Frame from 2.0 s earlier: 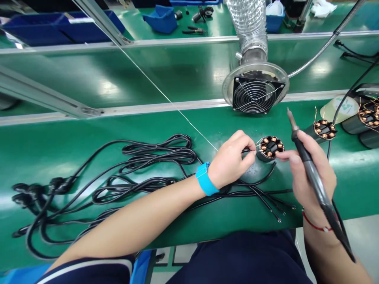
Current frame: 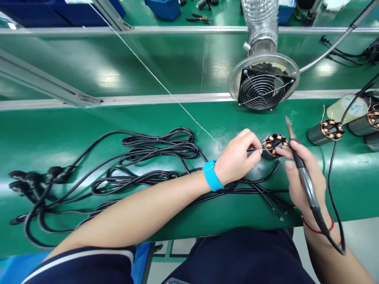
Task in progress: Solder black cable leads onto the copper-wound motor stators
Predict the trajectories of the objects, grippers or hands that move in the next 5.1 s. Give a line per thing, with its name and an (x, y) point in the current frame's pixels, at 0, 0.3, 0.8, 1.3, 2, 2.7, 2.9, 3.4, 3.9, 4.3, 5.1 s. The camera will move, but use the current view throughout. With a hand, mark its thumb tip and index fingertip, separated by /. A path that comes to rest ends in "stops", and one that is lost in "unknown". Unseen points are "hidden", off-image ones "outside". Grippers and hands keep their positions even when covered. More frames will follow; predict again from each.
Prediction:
soldering iron: (303, 174) (300, 159) (291, 154) (287, 154) (303, 149) (321, 143) (313, 146) (296, 147) (285, 149) (284, 148) (314, 145)
copper-wound motor stator: (274, 147) (273, 147) (272, 150) (273, 151) (206, 101) stops
copper-wound motor stator: (326, 132) (326, 132) (326, 132) (326, 132) (326, 132) (321, 131) (299, 132) (268, 148) (270, 147) (270, 146) (274, 141)
left hand: (256, 149)/(257, 154) (261, 147)/(258, 143) (263, 145)/(257, 148) (264, 149)/(256, 151) (243, 118)/(244, 125) (258, 141)/(260, 149) (246, 136)/(249, 136) (249, 134)/(249, 139) (265, 141)/(255, 144) (268, 140)/(260, 149) (263, 186)/(260, 185)
right hand: (282, 165)/(288, 142) (278, 154)/(281, 130) (270, 155)/(275, 130) (268, 155)/(273, 132) (285, 144)/(290, 126) (317, 134)/(328, 122) (303, 134)/(315, 121) (276, 155)/(285, 134) (264, 159)/(270, 133) (264, 158)/(271, 133) (292, 147)/(300, 124)

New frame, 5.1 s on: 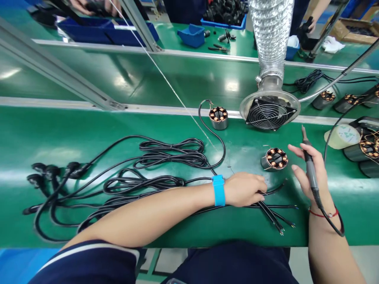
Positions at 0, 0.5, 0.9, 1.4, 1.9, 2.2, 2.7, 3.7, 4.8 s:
soldering iron: (310, 167) (334, 176) (333, 177) (305, 181) (300, 180) (293, 169) (313, 179) (301, 188) (300, 181)
left hand: (262, 201)/(260, 201) (267, 183)/(265, 188) (272, 181)/(264, 178) (284, 180)/(267, 179) (276, 183)/(266, 183) (252, 157)/(253, 160) (250, 156)/(252, 158) stops
right hand: (291, 166)/(299, 147) (308, 170)/(318, 151) (304, 172)/(316, 153) (280, 182)/(293, 163) (277, 182)/(290, 164) (278, 161)/(287, 147) (311, 176)/(304, 154) (291, 184)/(283, 176) (283, 176)/(291, 161)

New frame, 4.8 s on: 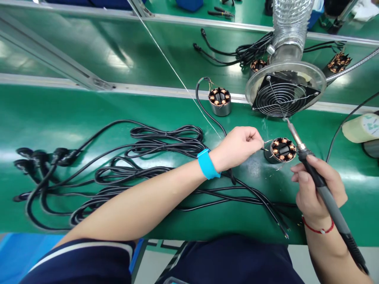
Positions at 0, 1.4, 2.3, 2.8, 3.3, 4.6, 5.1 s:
soldering iron: (320, 184) (299, 162) (293, 161) (333, 180) (319, 209) (312, 195) (300, 171)
black power cable: (133, 174) (113, 180) (124, 177) (128, 177) (131, 177) (133, 177) (130, 178)
left hand: (258, 145)/(259, 149) (266, 148)/(265, 151) (255, 150)/(257, 154) (260, 153)/(261, 158) (259, 151)/(260, 155) (261, 150)/(261, 155) (262, 152)/(263, 155)
right hand: (296, 174)/(311, 159) (274, 153)/(294, 135) (273, 156)/(281, 135) (304, 165)/(318, 138) (293, 190)/(299, 180) (291, 184)/(305, 169) (278, 158)/(288, 135)

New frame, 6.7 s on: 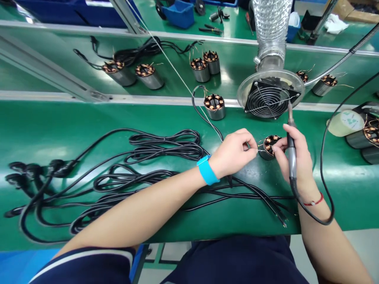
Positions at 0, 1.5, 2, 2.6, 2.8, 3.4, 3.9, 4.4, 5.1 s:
soldering iron: (291, 150) (310, 201) (309, 197) (306, 169) (298, 169) (277, 157) (289, 157) stops
copper-wound motor stator: (271, 147) (274, 148) (274, 148) (273, 147) (272, 148) (267, 154) (270, 154) (268, 155) (270, 152)
black power cable: (130, 180) (182, 173) (184, 172) (173, 178) (159, 180) (152, 176) (176, 170) (167, 170) hidden
left hand: (252, 151)/(254, 154) (253, 156)/(255, 159) (254, 155)/(255, 158) (257, 155)/(257, 156) (258, 155)/(258, 155) (258, 144)/(252, 150) (265, 145)/(258, 150) (260, 148)/(258, 151) (270, 157)/(268, 164)
right hand: (273, 148)/(279, 126) (293, 193)/(295, 186) (295, 192)/(298, 182) (283, 161)/(284, 139) (277, 159)/(276, 140) (267, 157)/(264, 140) (278, 155)/(274, 136) (276, 157)/(272, 137) (271, 152)/(274, 138)

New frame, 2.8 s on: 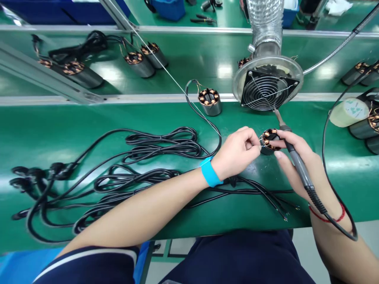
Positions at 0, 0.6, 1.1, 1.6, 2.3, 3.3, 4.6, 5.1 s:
soldering iron: (297, 162) (275, 151) (287, 150) (285, 153) (287, 153) (302, 144) hidden outside
copper-wound motor stator: (270, 141) (265, 148) (268, 148) (266, 149) (269, 146) (212, 119) stops
black power cable: hidden hidden (150, 168) (140, 168) hidden hidden hidden hidden
copper-wound motor stator: hidden hidden hidden hidden hidden (188, 71) (298, 152) (348, 136)
left hand: (256, 149)/(256, 149) (256, 138)/(249, 144) (262, 139)/(256, 144) (258, 142)/(255, 145) (268, 151)/(267, 159) (196, 69)/(189, 61) (303, 145)/(311, 133) (287, 33)/(284, 40)
right hand: (276, 153)/(273, 132) (266, 151)/(261, 133) (276, 148)/(272, 128) (274, 150)/(269, 130) (269, 146)/(271, 131) (290, 137)/(292, 123) unknown

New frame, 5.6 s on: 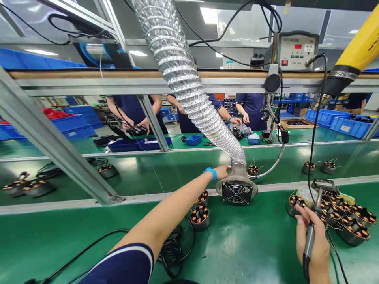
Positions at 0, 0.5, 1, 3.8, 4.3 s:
soldering iron: (310, 235) (300, 235) (295, 235) (323, 247) (365, 265)
copper-wound motor stator: hidden hidden hidden (194, 173) (293, 239)
left hand: (232, 167)/(230, 166) (231, 176)/(232, 174) (229, 177)/(230, 174) (199, 181)/(196, 179) (296, 255)/(290, 237)
right hand: (298, 220)/(303, 210) (289, 220)/(291, 210) (285, 222)/(286, 211) (306, 235)/(311, 223) (346, 235)/(361, 227)

